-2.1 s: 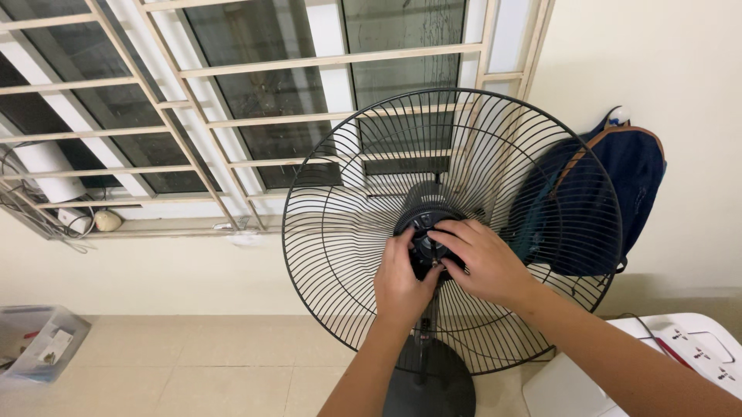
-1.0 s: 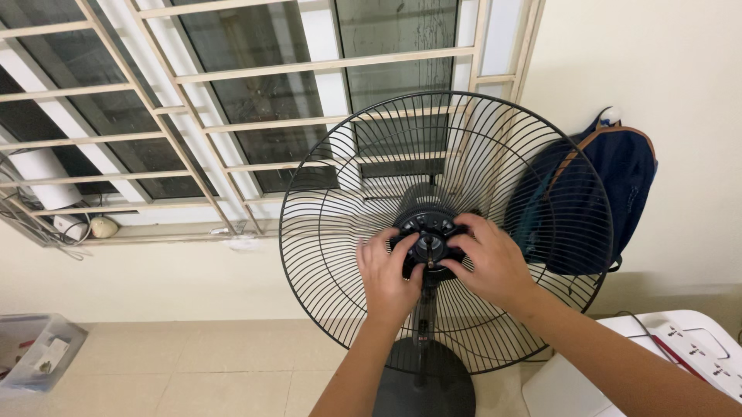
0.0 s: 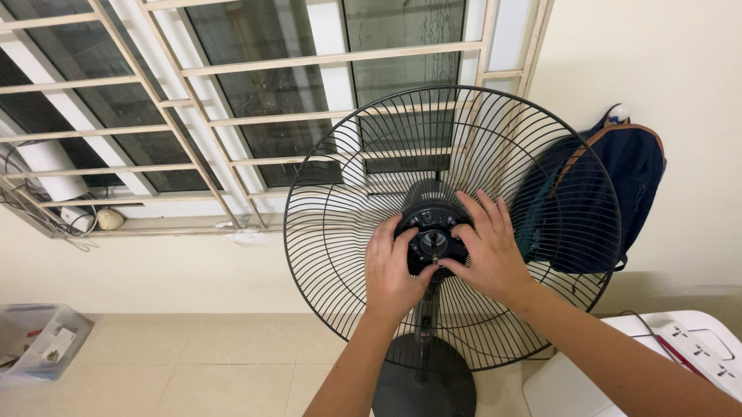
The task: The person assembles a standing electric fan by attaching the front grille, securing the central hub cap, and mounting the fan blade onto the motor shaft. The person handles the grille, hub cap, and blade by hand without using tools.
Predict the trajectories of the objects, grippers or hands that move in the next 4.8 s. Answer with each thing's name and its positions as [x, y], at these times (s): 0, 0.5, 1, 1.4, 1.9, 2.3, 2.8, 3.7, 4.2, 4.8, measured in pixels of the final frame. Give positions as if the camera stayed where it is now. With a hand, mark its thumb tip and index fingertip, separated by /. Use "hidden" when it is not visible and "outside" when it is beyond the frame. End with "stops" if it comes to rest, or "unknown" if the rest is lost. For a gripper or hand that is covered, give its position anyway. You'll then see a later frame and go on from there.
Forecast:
left hand: [436, 268]/[414, 230] [416, 256]/[421, 228] [430, 268]/[411, 232] [412, 253]/[425, 227] [419, 260]/[409, 231] [443, 262]/[413, 239] [445, 258]/[418, 234] [427, 266]/[417, 227] [417, 253]/[437, 225] [452, 260]/[410, 245]
right hand: [443, 263]/[456, 237] [449, 264]/[455, 241] [445, 262]/[456, 236] [450, 263]/[458, 245] [447, 262]/[461, 241] [454, 260]/[461, 244] [459, 251]/[439, 221] [448, 261]/[459, 242] [449, 269]/[460, 256] [456, 254]/[437, 221]

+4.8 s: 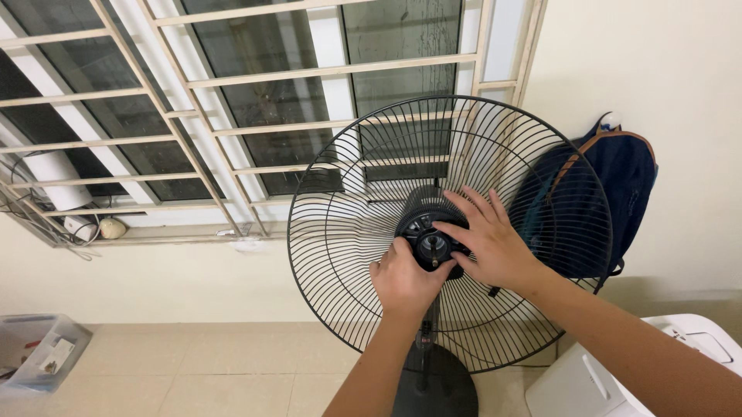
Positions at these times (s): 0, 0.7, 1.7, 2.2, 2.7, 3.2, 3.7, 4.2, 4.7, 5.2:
left hand: [452, 263]/[410, 249] [452, 262]/[414, 261] [422, 268]/[417, 243] [412, 248]/[445, 271] [410, 235]/[442, 270] [430, 226]/[432, 272] [445, 232]/[423, 264] [432, 223]/[419, 263] [415, 241]/[456, 267] [414, 233]/[449, 262]
right hand: [456, 258]/[436, 225] [451, 261]/[441, 232] [445, 271]/[458, 246] [462, 263]/[417, 235] [465, 261]/[421, 234] [459, 270]/[442, 234] [447, 276]/[455, 241] [441, 274]/[450, 235] [458, 262]/[431, 234] [460, 263]/[427, 234]

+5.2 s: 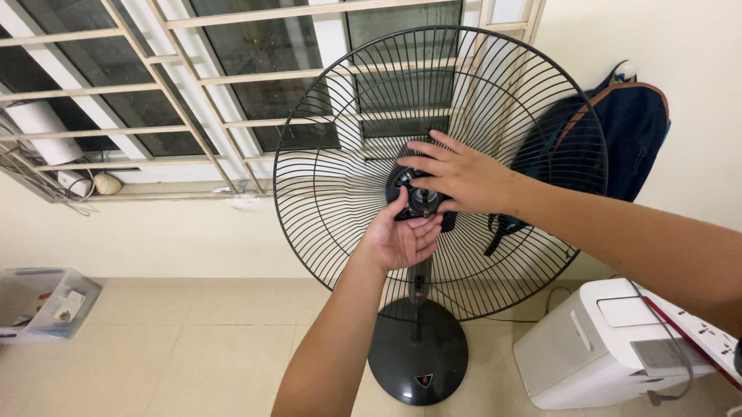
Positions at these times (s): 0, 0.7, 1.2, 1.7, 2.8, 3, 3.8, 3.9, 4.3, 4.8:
left hand: [401, 185]/[436, 215] [409, 176]/[416, 215] [420, 177]/[410, 212] [415, 202]/[401, 216] [401, 210]/[408, 189] [398, 204]/[410, 187] [401, 197]/[418, 183] [401, 198]/[418, 183] [433, 227]/[402, 193] [430, 218]/[410, 192]
right hand: [445, 215]/[412, 186] [435, 217]/[425, 183] [428, 222]/[433, 188] [440, 219]/[420, 181] [437, 224]/[431, 187] [435, 225]/[434, 187] [424, 230]/[440, 192] [425, 229]/[440, 191] [435, 217]/[434, 184] [439, 217]/[435, 186]

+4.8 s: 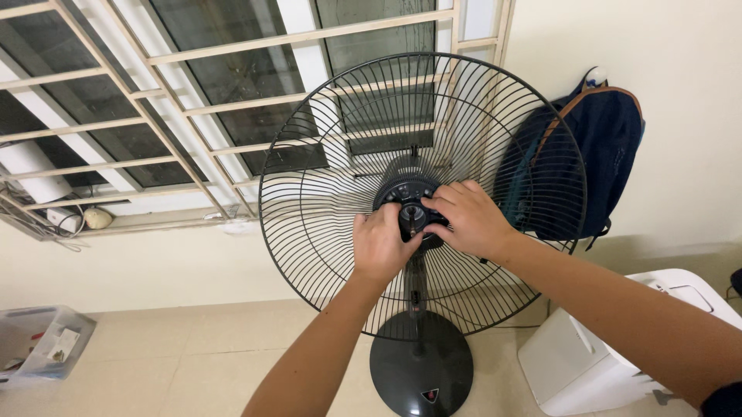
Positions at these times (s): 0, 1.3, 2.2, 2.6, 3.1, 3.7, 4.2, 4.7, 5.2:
left hand: [421, 233]/[400, 209] [407, 243]/[412, 203] [408, 240]/[398, 201] [408, 241]/[399, 202] [410, 242]/[398, 205] [409, 243]/[387, 206] [410, 240]/[395, 211] [410, 235]/[394, 198] [358, 207]/[343, 189]
right hand: [430, 233]/[424, 202] [424, 238]/[434, 215] [424, 235]/[425, 203] [425, 236]/[424, 204] [424, 235]/[425, 205] [427, 234]/[429, 206] [426, 234]/[431, 209] [433, 234]/[438, 205] [508, 206]/[520, 185]

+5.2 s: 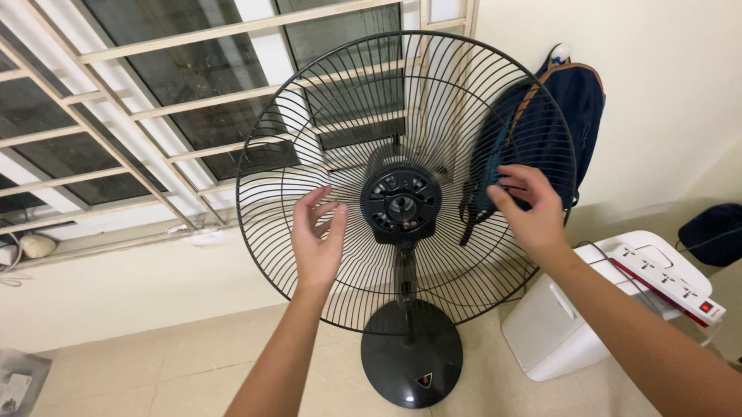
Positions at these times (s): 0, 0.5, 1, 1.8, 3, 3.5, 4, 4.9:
left hand: [343, 208]/[324, 190] [319, 212]/[304, 193] [408, 210]/[398, 186] outside outside outside outside outside
right hand: [493, 192]/[502, 170] [553, 190]/[551, 175] outside outside outside outside outside outside

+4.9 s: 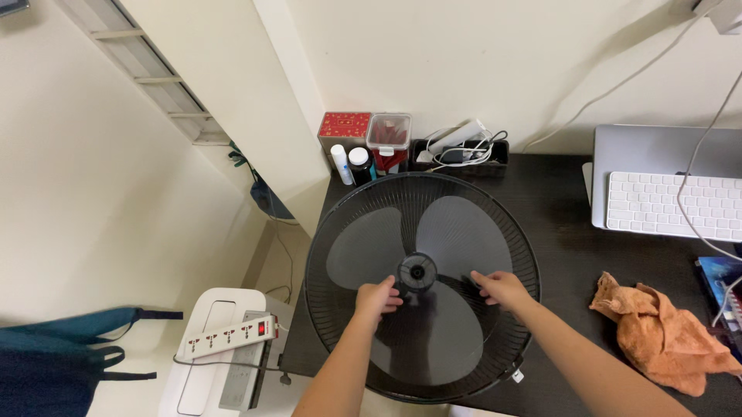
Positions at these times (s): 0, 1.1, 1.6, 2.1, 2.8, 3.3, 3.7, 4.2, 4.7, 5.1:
translucent grey three-wing fan blade: [417, 272] [417, 272] [417, 274] [414, 273] [391, 274] [362, 301] [348, 316] [320, 296] [302, 336] outside
left hand: [390, 279]/[396, 294] [351, 272]/[357, 273] [336, 268]/[340, 267] [328, 261]/[333, 255] [292, 265]/[300, 258] [250, 280]/[257, 271] [230, 292]/[243, 280] [248, 310]/[257, 301] outside/[189, 332] outside
right hand: [474, 274]/[482, 285] [490, 264]/[504, 266] [493, 266]/[506, 269] [496, 266]/[509, 266] [511, 271]/[471, 271] [451, 317]/[412, 292] [362, 339]/[328, 315] [305, 334]/[292, 309] [286, 363]/[302, 297] outside/[272, 355]

